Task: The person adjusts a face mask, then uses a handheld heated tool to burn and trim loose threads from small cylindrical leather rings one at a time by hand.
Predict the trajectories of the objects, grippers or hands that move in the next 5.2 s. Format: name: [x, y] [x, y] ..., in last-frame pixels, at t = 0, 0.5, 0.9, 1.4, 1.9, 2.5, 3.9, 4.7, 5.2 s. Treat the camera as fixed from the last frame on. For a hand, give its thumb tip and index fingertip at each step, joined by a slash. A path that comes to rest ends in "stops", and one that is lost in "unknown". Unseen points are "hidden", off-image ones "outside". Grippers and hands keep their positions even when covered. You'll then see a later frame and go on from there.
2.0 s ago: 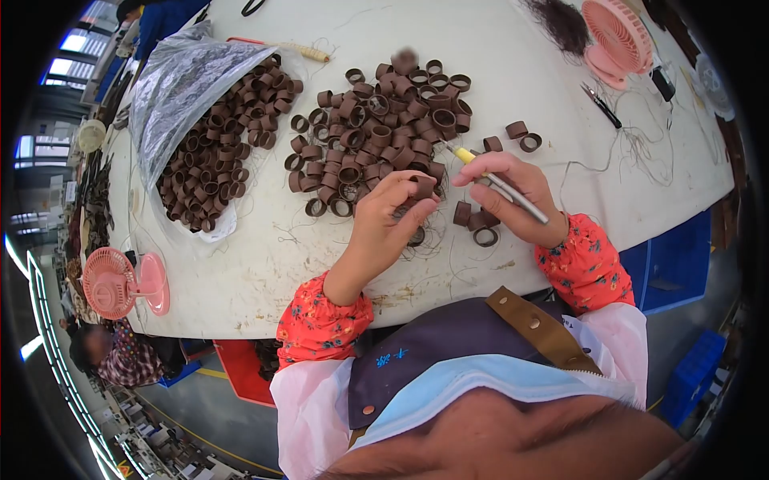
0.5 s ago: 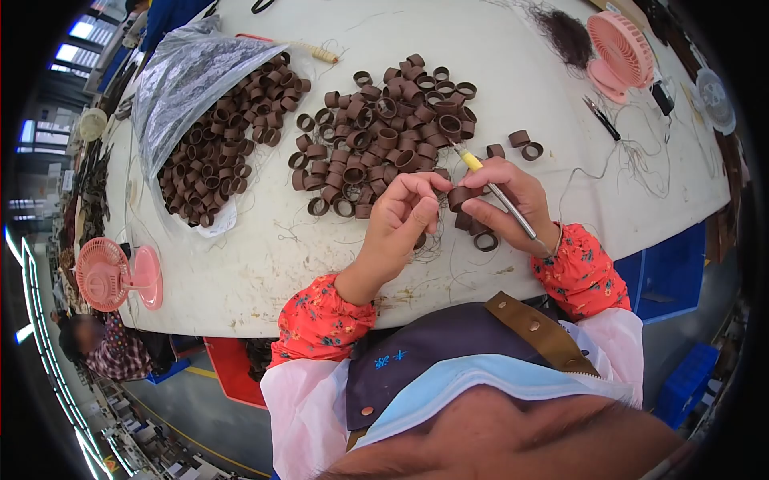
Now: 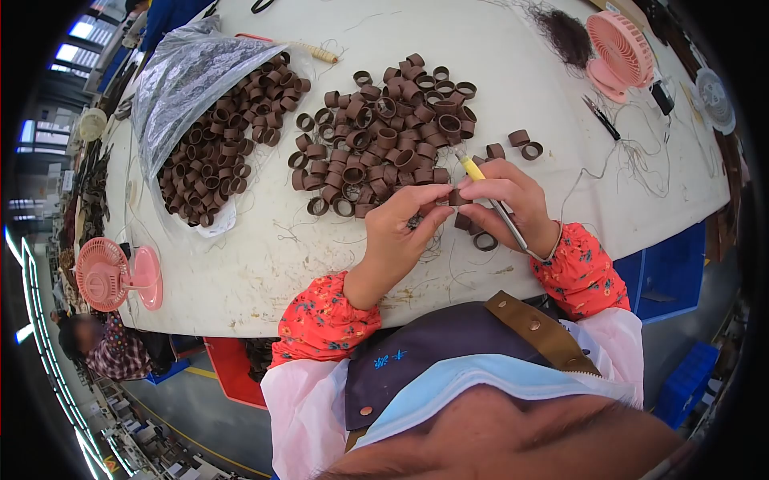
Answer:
silver heated pen tool with yellow tip: [494, 200] [498, 197] [505, 186] [516, 181] [515, 180] [514, 180] [503, 190] [510, 181] [508, 183]
small brown leather ring: [459, 197] [459, 201] [445, 206] stops
left hand: [445, 209]/[445, 187] [440, 204]/[441, 196] [432, 201]/[433, 195] [436, 202]/[436, 202] [438, 206]/[438, 201] [438, 205]/[438, 201] [426, 194]/[427, 191] stops
right hand: [465, 208]/[467, 189] [465, 210]/[471, 188] [490, 186]/[475, 171] [500, 184]/[478, 195] [497, 185]/[477, 196] [498, 186]/[477, 197] [486, 191]/[471, 175] [495, 183]/[473, 192] [484, 190]/[469, 181]

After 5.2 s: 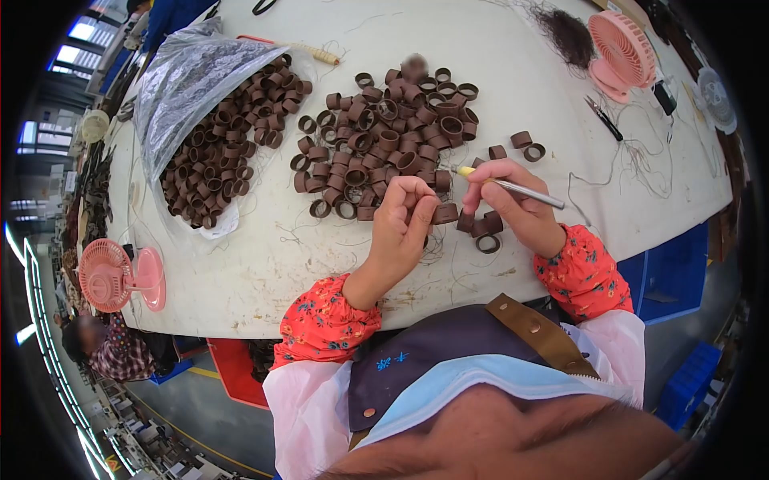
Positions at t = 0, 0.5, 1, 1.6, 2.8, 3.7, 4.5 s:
silver heated pen tool with yellow tip: [509, 186] [500, 194] [497, 202] [495, 191] [516, 188] [502, 200] [500, 195]
small brown leather ring: [445, 214] [456, 198] [454, 201] [455, 200] [435, 188] [461, 198] [461, 201]
left hand: [431, 201]/[428, 196] [450, 213]/[436, 195] [455, 221]/[447, 220] [450, 218]/[444, 214] [435, 208]/[426, 207] [452, 221]/[442, 204] [452, 218]/[448, 217]
right hand: [486, 193]/[470, 184] [473, 200]/[472, 181] [470, 207]/[472, 191] [478, 192]/[469, 173] [500, 191]/[481, 187] [472, 206]/[475, 192] [479, 199]/[476, 186]

